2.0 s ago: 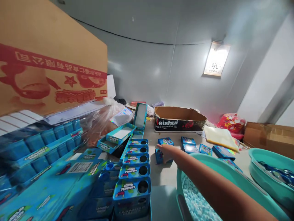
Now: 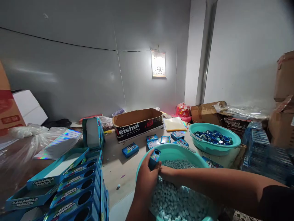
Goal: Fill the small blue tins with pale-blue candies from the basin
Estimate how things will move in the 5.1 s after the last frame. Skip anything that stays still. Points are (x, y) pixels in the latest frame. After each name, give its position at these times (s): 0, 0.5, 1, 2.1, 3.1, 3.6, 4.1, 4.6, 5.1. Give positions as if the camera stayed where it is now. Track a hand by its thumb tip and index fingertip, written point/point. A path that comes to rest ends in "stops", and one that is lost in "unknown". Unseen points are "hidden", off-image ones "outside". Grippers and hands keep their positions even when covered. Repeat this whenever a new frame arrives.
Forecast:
small blue candy tin: (154, 159) (151, 160) (151, 160) (167, 169) (164, 168) (163, 167) stops
left hand: (159, 161)/(153, 150) (157, 161)/(151, 151) (155, 159)/(149, 150) (168, 174)/(166, 163) (165, 171)/(163, 161) (163, 169)/(161, 160) (162, 168)/(160, 160) (161, 167)/(159, 159) (163, 166)/(160, 158)

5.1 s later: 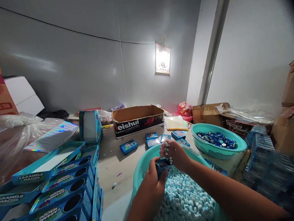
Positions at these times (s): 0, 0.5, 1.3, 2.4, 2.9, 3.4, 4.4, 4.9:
small blue candy tin: (163, 167) (161, 167) (161, 169) (152, 163) (149, 165) (150, 165) (157, 167) (165, 172)
handful of pale-blue candies: (168, 152) (168, 158) hidden hidden hidden hidden hidden hidden
handful of pale-blue candies: hidden hidden hidden hidden hidden hidden (168, 145) (167, 152)
left hand: (164, 168)/(161, 159) (163, 167)/(159, 159) (162, 168)/(157, 158) (155, 162)/(149, 161) (150, 159)/(141, 154) (150, 159)/(142, 153) (161, 167)/(155, 162) (168, 177)/(165, 173)
right hand: (167, 141)/(163, 148) (167, 138)/(159, 147) (168, 137)/(156, 146) (155, 150)/(155, 153) (159, 181)/(165, 183) (155, 178)/(153, 172) (162, 149)/(165, 149) (162, 143)/(166, 146)

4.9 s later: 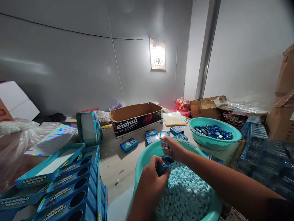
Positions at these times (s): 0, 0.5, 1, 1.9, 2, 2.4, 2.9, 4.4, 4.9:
left hand: (167, 170)/(164, 166) (165, 170)/(162, 167) (164, 169)/(161, 166) (162, 165)/(157, 164) stops

